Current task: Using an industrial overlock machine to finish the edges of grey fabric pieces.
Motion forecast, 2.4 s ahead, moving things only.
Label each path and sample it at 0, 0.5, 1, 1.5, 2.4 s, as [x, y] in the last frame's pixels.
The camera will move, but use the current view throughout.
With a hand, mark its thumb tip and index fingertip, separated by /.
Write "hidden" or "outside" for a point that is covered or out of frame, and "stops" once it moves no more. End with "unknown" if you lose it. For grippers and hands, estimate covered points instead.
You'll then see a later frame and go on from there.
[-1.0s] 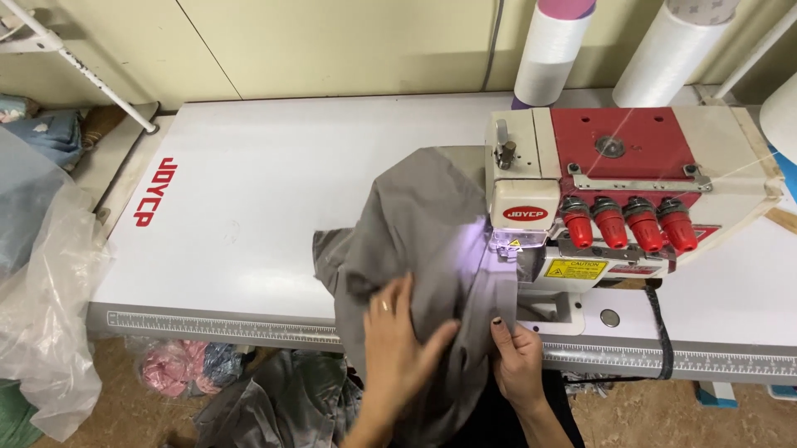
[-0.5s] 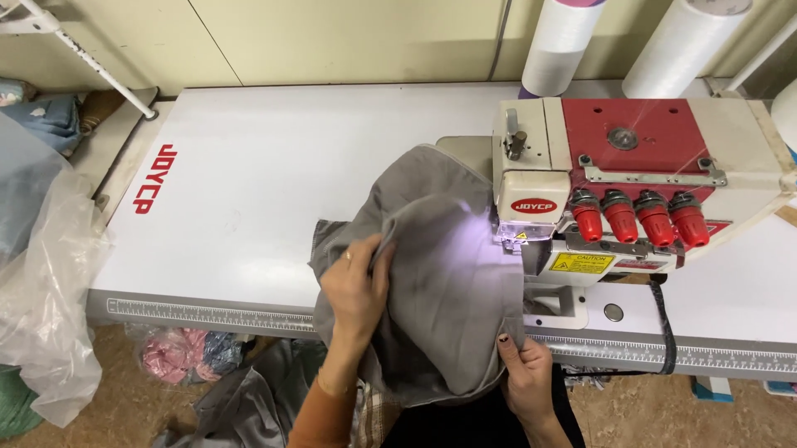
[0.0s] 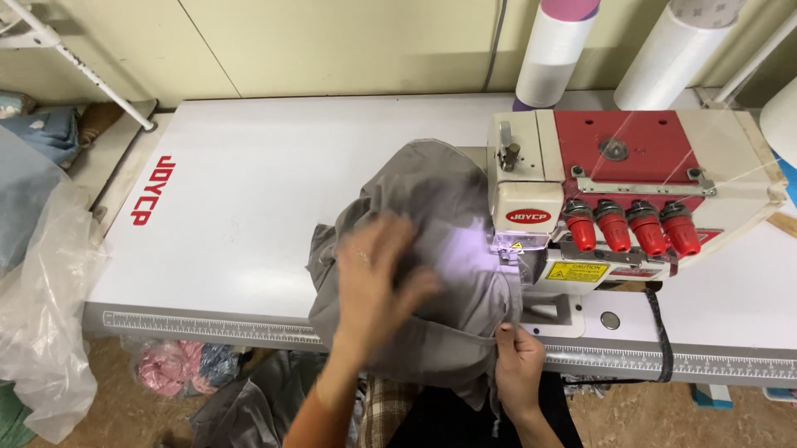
grey fabric piece: [421, 261] [417, 261] [415, 247] [408, 240] [411, 224]
left hand: [429, 277]/[412, 232] [418, 300]/[383, 263] [381, 236]/[386, 230] [494, 284]/[491, 261] [484, 209]/[477, 173]
right hand: [506, 322]/[507, 355] [502, 328]/[492, 332] [495, 334]/[495, 356] [501, 339]/[497, 339] [507, 293]/[511, 270]

